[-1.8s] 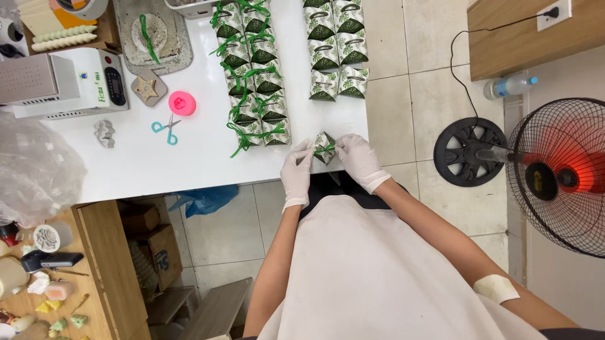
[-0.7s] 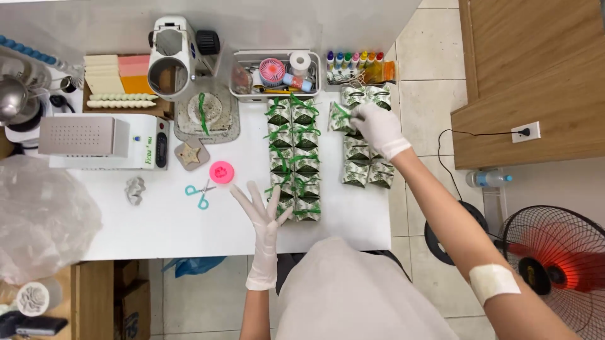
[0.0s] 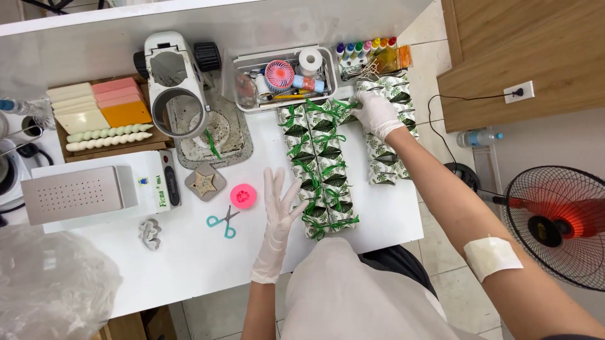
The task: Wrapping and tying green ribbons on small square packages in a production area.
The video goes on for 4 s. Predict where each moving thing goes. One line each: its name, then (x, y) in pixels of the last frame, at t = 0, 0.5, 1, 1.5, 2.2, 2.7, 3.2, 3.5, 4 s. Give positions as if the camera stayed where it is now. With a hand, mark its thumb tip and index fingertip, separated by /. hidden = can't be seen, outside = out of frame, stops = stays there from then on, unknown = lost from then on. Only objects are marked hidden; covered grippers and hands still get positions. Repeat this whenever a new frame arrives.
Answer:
left hand: (287, 216)/(267, 168) (431, 212)/(415, 191) (484, 257)/(487, 255) (379, 145)/(397, 112) (395, 166)/(400, 110) (577, 236)/(541, 150) (521, 165)/(494, 111) (535, 156)/(540, 110) (438, 224)/(434, 135)
right hand: (352, 112)/(355, 105) (457, 98)/(417, 68) (554, 144)/(516, 108) (443, 253)/(464, 217) (430, 238)/(436, 235) (459, 222)/(446, 224) (420, 261)/(406, 266) (460, 252)/(441, 238) (426, 273)/(414, 267)

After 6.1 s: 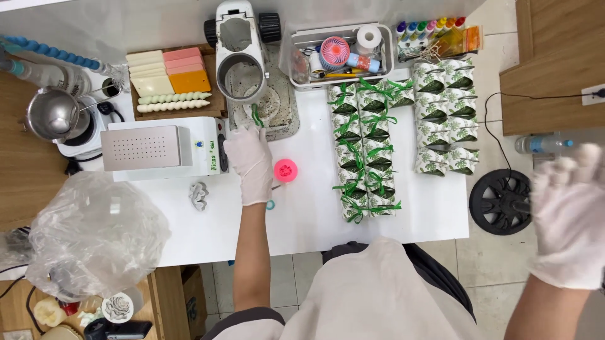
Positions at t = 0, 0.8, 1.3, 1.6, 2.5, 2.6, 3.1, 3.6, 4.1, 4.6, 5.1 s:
small green leaf-print package: (431, 161) (431, 161) (435, 155) (423, 159) (430, 212) (430, 212) (432, 213) (431, 212) (447, 221) (476, 218) (461, 211)
green ribbon: (256, 116) (509, 282) (552, 243) (568, 244) (465, 234) (462, 219) (452, 222) (443, 224) (473, 222) (491, 220) (470, 209)
left hand: (261, 130)/(254, 135) (506, 252)/(493, 246) (458, 168)/(464, 156) (440, 170)/(441, 167) (444, 220)/(433, 206) (438, 222)/(430, 208) (441, 228)/(441, 215) (437, 222)/(433, 217) (444, 225)/(445, 227) (476, 218)/(473, 204) (453, 206)/(451, 196)
right hand: outside/(597, 154) (507, 257)/(496, 262) (554, 243)/(549, 236) (562, 250)/(563, 248) (473, 218)/(471, 216) (470, 217)/(466, 216) (459, 219)/(458, 215) (454, 221)/(449, 218) (491, 226)/(483, 222) (509, 230)/(508, 215) (498, 209)/(491, 200)

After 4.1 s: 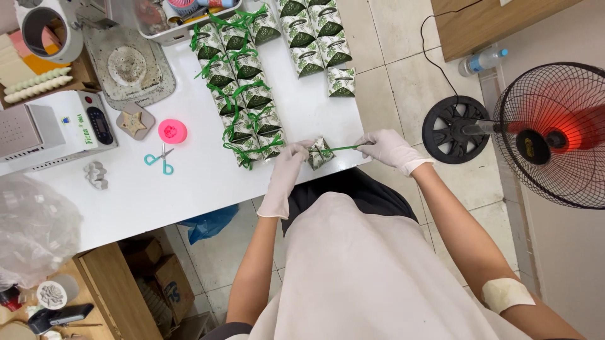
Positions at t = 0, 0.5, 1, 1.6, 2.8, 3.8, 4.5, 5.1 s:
small green leaf-print package: (320, 153) (330, 141) (323, 139) (319, 141) (325, 141) (318, 145) (331, 151) (320, 155)
green ribbon: (338, 147) (332, 137) (324, 133) (315, 140) (326, 130) (323, 133) (323, 136) (320, 149)
left hand: (305, 155)/(306, 158) (328, 141)/(327, 127) (311, 134)/(311, 125) (299, 143)/(300, 136) (324, 135)/(324, 129) (316, 124)/(319, 128) (334, 156)/(329, 157) (302, 164)/(302, 166)
right hand: (361, 149)/(358, 148) (346, 144)/(336, 127) (348, 126)/(346, 120) (325, 124)/(329, 125) (334, 132)/(330, 127) (339, 137)/(334, 138) (335, 140)/(322, 145) (330, 138)/(328, 141)

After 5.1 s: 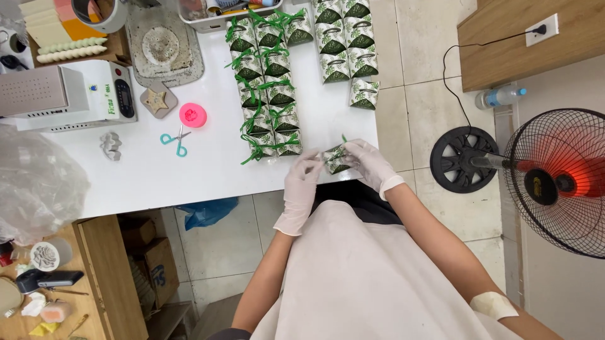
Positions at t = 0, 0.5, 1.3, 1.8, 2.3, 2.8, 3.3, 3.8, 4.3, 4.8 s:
small green leaf-print package: (337, 160) (327, 150) (328, 147) (333, 147) (337, 152) (335, 154) (340, 161) (345, 167) (348, 177) (349, 170)
green ribbon: (337, 154) (326, 150) (331, 149) (334, 147) (341, 147) (341, 147) (340, 152) (340, 160) (341, 174) (341, 163)
left hand: (320, 166)/(319, 167) (290, 166)/(289, 169) (328, 157)/(321, 155) (326, 142)/(330, 141) (337, 151)/(340, 146) (335, 151)/(332, 151) (335, 149)/(338, 149) (334, 151)/(338, 151) (338, 165)/(341, 164) (336, 154)/(339, 155)
right hand: (348, 145)/(346, 147) (356, 139)/(355, 139) (340, 150)/(341, 144) (341, 149)/(340, 147) (349, 151)/(347, 146) (348, 148)/(349, 143) (348, 147)/(350, 142) (350, 152)/(350, 151) (345, 156)/(344, 149) (346, 157)/(346, 156)

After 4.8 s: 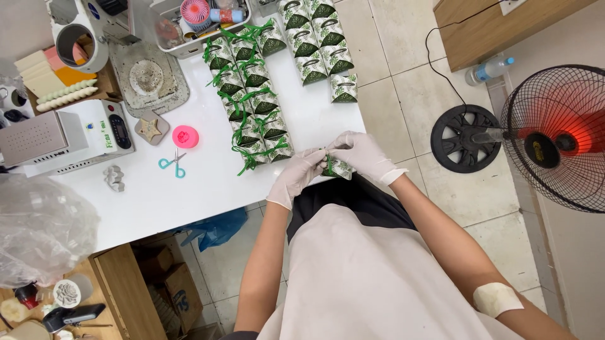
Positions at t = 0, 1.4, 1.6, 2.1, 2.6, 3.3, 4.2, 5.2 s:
small green leaf-print package: (337, 166) (320, 141) (328, 138) (331, 145) (329, 145) (328, 144) (326, 144) (321, 142)
green ribbon: (329, 161) (322, 137) (327, 139) (319, 139) (316, 132) (317, 138) (326, 146) (323, 147)
left hand: (323, 152)/(327, 153) (320, 143)/(319, 141) (322, 147)/(321, 142) (317, 140)/(313, 129) (310, 129)/(304, 128) (320, 138)/(315, 128) (325, 151)/(322, 142) (317, 164)/(300, 146)
right hand: (331, 153)/(331, 153) (330, 143)/(332, 139) (322, 155)/(329, 123) (321, 151)/(329, 137) (328, 137)/(324, 127) (331, 134)/(332, 132) (331, 150)/(335, 148) (339, 152)/(337, 133)

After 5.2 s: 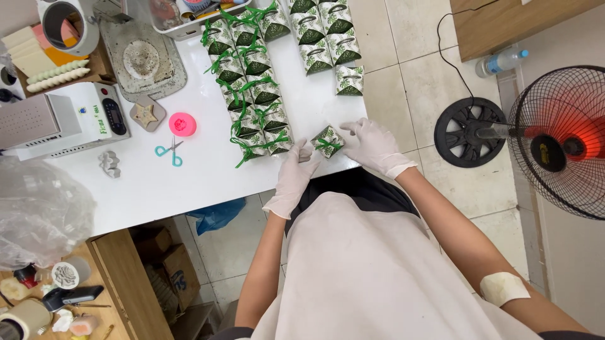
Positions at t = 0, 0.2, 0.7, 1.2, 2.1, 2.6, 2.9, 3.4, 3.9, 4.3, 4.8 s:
small green leaf-print package: (327, 142) (320, 140) (286, 67) (261, 48) (246, 99) (246, 99) (246, 99) hidden hidden hidden hidden
green ribbon: (327, 143) (322, 141) (293, 58) (265, 41) (257, 64) hidden hidden hidden hidden hidden hidden
left hand: (319, 158)/(302, 139) (314, 173)/(301, 153) (289, 207)/(275, 195) (288, 228)/(275, 218) (259, 214)/(249, 204) (195, 214)/(184, 205) (173, 287)/(166, 283) outside outside outside outside
right hand: (344, 148)/(342, 127) (330, 150)/(326, 137) (298, 65)/(301, 57) (272, 44)/(271, 37) (281, 72)/(276, 57) (236, 122)/(232, 118) (195, 177)/(195, 176) (176, 305)/(179, 302) outside outside outside

